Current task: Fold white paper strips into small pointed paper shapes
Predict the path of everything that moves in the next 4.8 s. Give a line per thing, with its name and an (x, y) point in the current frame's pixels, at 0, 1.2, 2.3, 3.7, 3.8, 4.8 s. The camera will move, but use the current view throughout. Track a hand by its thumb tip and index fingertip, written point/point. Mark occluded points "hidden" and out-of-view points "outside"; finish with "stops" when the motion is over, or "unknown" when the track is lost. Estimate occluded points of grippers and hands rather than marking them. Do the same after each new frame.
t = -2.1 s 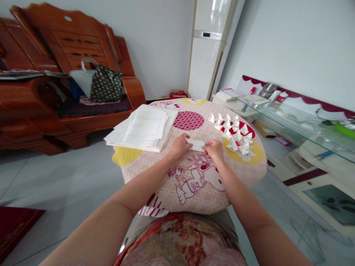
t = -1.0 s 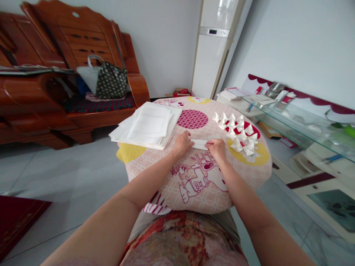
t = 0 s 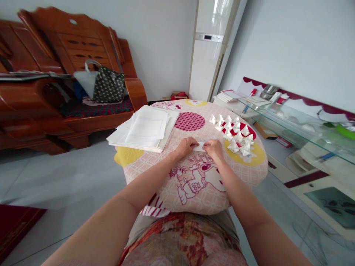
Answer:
left hand: (193, 147)/(199, 147) (195, 150)/(200, 144) (191, 147)/(194, 135) (189, 148)/(196, 149) (189, 146)/(194, 149) (189, 152)/(193, 153)
right hand: (204, 147)/(203, 146) (203, 151)/(203, 147) (205, 148)/(202, 146) (207, 145)/(206, 142) (208, 145)/(207, 142) (201, 155)/(200, 155)

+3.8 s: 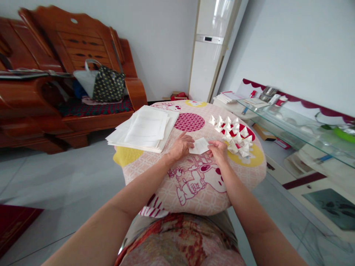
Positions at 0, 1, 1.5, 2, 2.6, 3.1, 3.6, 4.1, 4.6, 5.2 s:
right hand: (207, 146)/(206, 143) (200, 156)/(199, 156) (201, 157)/(200, 157) (201, 157)/(200, 157) (201, 157)/(199, 156) (201, 156)/(199, 156) (201, 156)/(195, 150) (201, 156)/(195, 152) (200, 157)/(195, 152) (200, 156)/(193, 155)

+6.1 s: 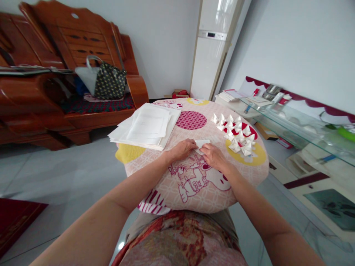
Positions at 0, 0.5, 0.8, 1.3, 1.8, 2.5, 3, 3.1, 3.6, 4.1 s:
left hand: (191, 148)/(199, 150) (192, 148)/(198, 150) (192, 150)/(199, 152) (194, 156)/(199, 158) (194, 157)/(198, 161) (193, 155)/(198, 155) (193, 154)/(203, 157) (193, 154)/(202, 157) (194, 157)/(202, 158) (194, 157)/(202, 159)
right hand: (205, 154)/(200, 154) (205, 153)/(202, 154) (207, 153)/(205, 157) (209, 151)/(209, 154) (202, 148)/(202, 151) (202, 147)/(200, 150) (203, 147)/(201, 150) (202, 148)/(200, 150) (202, 148)/(201, 150) (209, 143)/(205, 144)

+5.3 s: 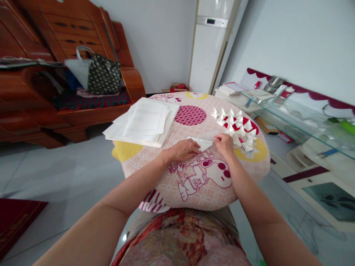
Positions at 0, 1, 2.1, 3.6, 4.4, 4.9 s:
left hand: (194, 154)/(201, 155) (198, 152)/(201, 153) (197, 146)/(198, 136) (200, 140)/(197, 146) (197, 137)/(198, 141) (198, 138)/(200, 140)
right hand: (216, 139)/(213, 140) (216, 143)/(210, 143) (209, 139)/(208, 136) (200, 151)/(201, 152) (204, 145)/(203, 145) (204, 143)/(203, 144)

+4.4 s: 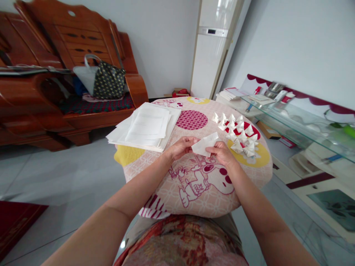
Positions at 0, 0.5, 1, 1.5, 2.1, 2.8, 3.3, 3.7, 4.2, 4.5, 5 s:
white folded paper sheet: (205, 145) (206, 143) (204, 143) (202, 144) (202, 144) (201, 143) (205, 139) (200, 146) (199, 149) stops
left hand: (199, 142)/(200, 145) (199, 142)/(201, 144) (197, 134)/(196, 144) (198, 136)/(195, 144) (198, 135)/(196, 144) (198, 140)/(194, 139) (197, 138)/(197, 139) (194, 147)/(194, 148) (191, 151)/(193, 150) (190, 150)/(193, 150) (189, 149)/(195, 149)
right hand: (205, 150)/(205, 150) (205, 148)/(205, 148) (209, 145)/(205, 147) (208, 146)/(203, 147) (207, 146)/(203, 147) (207, 145)/(203, 147) (202, 145)/(205, 150) (197, 151)/(199, 151) (206, 149)/(204, 143) (204, 149)/(196, 143) (204, 149)/(200, 148)

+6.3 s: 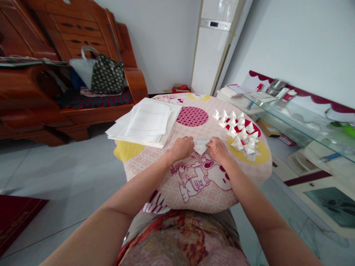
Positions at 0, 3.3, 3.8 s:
white folded paper sheet: (201, 146) (201, 141) (197, 131)
right hand: (211, 147)/(207, 150) (203, 140)/(205, 147) (201, 130)/(202, 132)

